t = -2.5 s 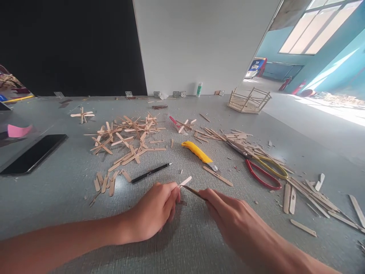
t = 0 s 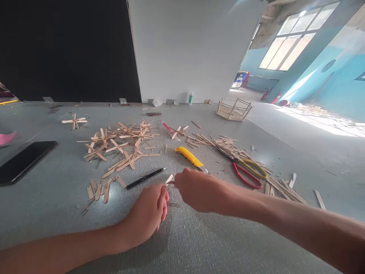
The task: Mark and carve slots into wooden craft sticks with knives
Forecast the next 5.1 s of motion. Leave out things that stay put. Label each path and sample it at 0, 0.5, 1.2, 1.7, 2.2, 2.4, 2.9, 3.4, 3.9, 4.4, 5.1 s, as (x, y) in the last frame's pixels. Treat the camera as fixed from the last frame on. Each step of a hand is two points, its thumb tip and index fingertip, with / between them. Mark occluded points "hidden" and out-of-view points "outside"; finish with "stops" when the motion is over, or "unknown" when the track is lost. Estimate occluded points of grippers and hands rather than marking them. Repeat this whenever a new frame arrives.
wooden craft stick: (168, 181) (177, 184) (176, 193) (177, 192) (181, 200) stops
small thin carving knife: hidden (185, 194) (190, 199) (193, 196) (192, 197) (192, 198) (191, 196) (195, 199) (191, 197) stops
left hand: (169, 191)/(166, 205) (174, 187)/(172, 209) (174, 195)/(182, 198) (176, 195)/(177, 203) (178, 200)/(174, 215) (177, 201)/(168, 215) (177, 198)/(164, 216) (173, 201)/(163, 217) (172, 203)/(156, 218) (169, 196)/(156, 216) (176, 197)/(158, 216)

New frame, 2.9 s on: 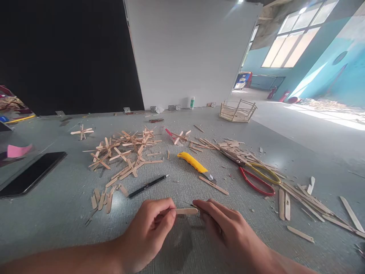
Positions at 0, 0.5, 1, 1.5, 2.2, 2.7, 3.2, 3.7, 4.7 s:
wooden craft stick: (181, 211) (180, 208) (180, 212) (179, 211) (181, 210) (181, 207) (182, 219) (182, 214) (188, 221)
small thin carving knife: (195, 205) (199, 209) (195, 206) (193, 205) (192, 205) (198, 207) (194, 206) (194, 206) (212, 232)
left hand: (179, 208)/(166, 228) (175, 212)/(165, 229) (174, 214)/(157, 230) (171, 206)/(157, 228) (178, 207)/(160, 228) (175, 206)/(161, 227) (176, 213)/(157, 232) (177, 211)/(159, 231) (178, 224)/(185, 235)
right hand: (206, 213)/(193, 206) (206, 213)/(192, 206) (205, 213)/(192, 207) (206, 214)/(192, 206) (206, 213)/(191, 205) (205, 213)/(192, 206) (205, 214)/(192, 206) (205, 214)/(191, 205) (212, 223)/(201, 226)

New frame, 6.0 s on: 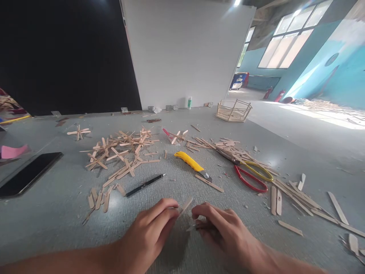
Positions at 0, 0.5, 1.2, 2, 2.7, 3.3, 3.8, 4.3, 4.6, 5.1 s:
wooden craft stick: (182, 210) (184, 210) (185, 214) (186, 217) (189, 215) (188, 219) (186, 229) (185, 231) (186, 227) (186, 227)
small thin carving knife: (197, 225) (201, 216) (198, 219) (200, 223) (210, 238) (210, 243) (206, 257) (205, 261) (202, 256) (201, 257)
left hand: (171, 217)/(183, 218) (171, 212)/(179, 217) (173, 212)/(183, 218) (174, 212)/(180, 219) (175, 218)/(186, 220) (173, 214)/(184, 224) (177, 221)/(181, 235) (177, 222)/(178, 235) (177, 220)/(188, 224) (178, 221)/(183, 231)
right hand: (208, 224)/(193, 217) (205, 216)/(193, 212) (199, 218)/(192, 221) (203, 223)/(195, 222) (211, 224)/(196, 220) (214, 230)/(195, 226) (220, 255)/(193, 237) (217, 256)/(193, 239) (219, 258)/(192, 235) (217, 255)/(193, 235)

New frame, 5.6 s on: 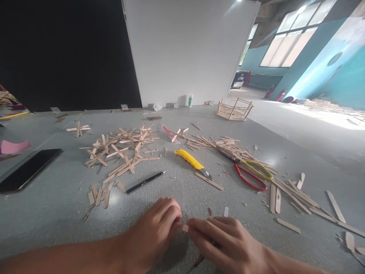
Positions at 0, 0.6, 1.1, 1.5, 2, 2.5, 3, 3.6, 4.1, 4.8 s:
wooden craft stick: (185, 228) (185, 217) (186, 222) (185, 224) (188, 218) (188, 210) (173, 190) (174, 193) (172, 193) (170, 190)
small thin carving knife: (198, 261) (198, 245) (198, 252) (195, 257) (201, 244) (207, 233) (191, 198) (182, 204) (181, 203) (179, 200)
left hand: (176, 218)/(180, 231) (174, 209)/(181, 221) (172, 218)/(182, 228) (174, 217)/(179, 231) (177, 225)/(190, 228) (176, 214)/(180, 221) (172, 199)/(173, 210) (171, 202)/(176, 219) (170, 203)/(164, 226) (171, 198)/(166, 220)
right hand: (208, 253)/(190, 238) (210, 242)/(193, 228) (206, 246)/(192, 232) (202, 238)/(190, 233) (209, 235)/(192, 224) (209, 218)/(200, 202) (216, 224)/(198, 197) (215, 232)/(195, 207) (212, 229)/(190, 204) (200, 223)/(180, 199)

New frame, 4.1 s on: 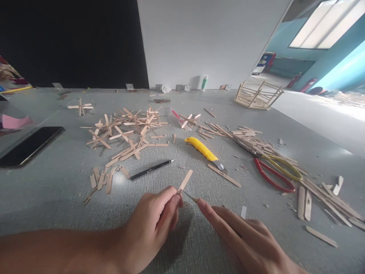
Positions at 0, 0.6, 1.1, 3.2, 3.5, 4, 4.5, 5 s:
wooden craft stick: (182, 186) (179, 182) (177, 180) (182, 184) (182, 185) (179, 190) (182, 186) (180, 190)
small thin carving knife: (193, 199) (189, 194) (182, 186) (187, 190) (188, 184) (183, 186) (189, 192) (187, 181)
left hand: (180, 197)/(173, 222) (181, 190)/(174, 214) (179, 183)/(173, 205) (185, 192)/(176, 213) (183, 194)/(173, 214) stops
right hand: (231, 233)/(207, 203) (213, 222)/(191, 193) (208, 203)/(182, 193) (208, 209)/(187, 193) (208, 183)/(213, 200) (206, 184)/(216, 203) (205, 205)/(188, 201) (197, 179)/(189, 191)

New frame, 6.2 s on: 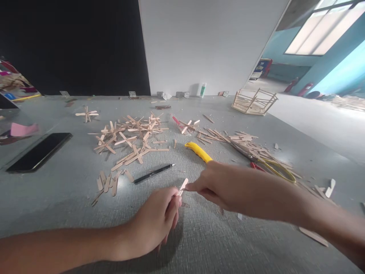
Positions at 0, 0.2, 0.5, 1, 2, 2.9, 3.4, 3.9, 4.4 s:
wooden craft stick: (182, 189) (182, 184) (184, 187) (178, 186) (184, 186) (184, 191) (179, 189) (178, 188) (174, 185)
small thin carving knife: (185, 190) (195, 194) (196, 197) (186, 185) (197, 196) (202, 198) (192, 191) (192, 193) (197, 191)
left hand: (184, 196)/(174, 218) (182, 197)/(175, 220) (181, 199)/(176, 221) (180, 198)/(174, 216) (182, 197)/(178, 221) (176, 201)/(182, 225) (175, 200)/(180, 201) (174, 199)/(179, 199) (173, 195)/(176, 179)
right hand: (206, 189)/(212, 206) (219, 205)/(201, 203) (217, 212)/(201, 211) (207, 191)/(207, 204) (203, 204)/(199, 212) (206, 200)/(195, 194) (202, 197)/(192, 190) (202, 199)/(191, 188) (207, 199)/(194, 187)

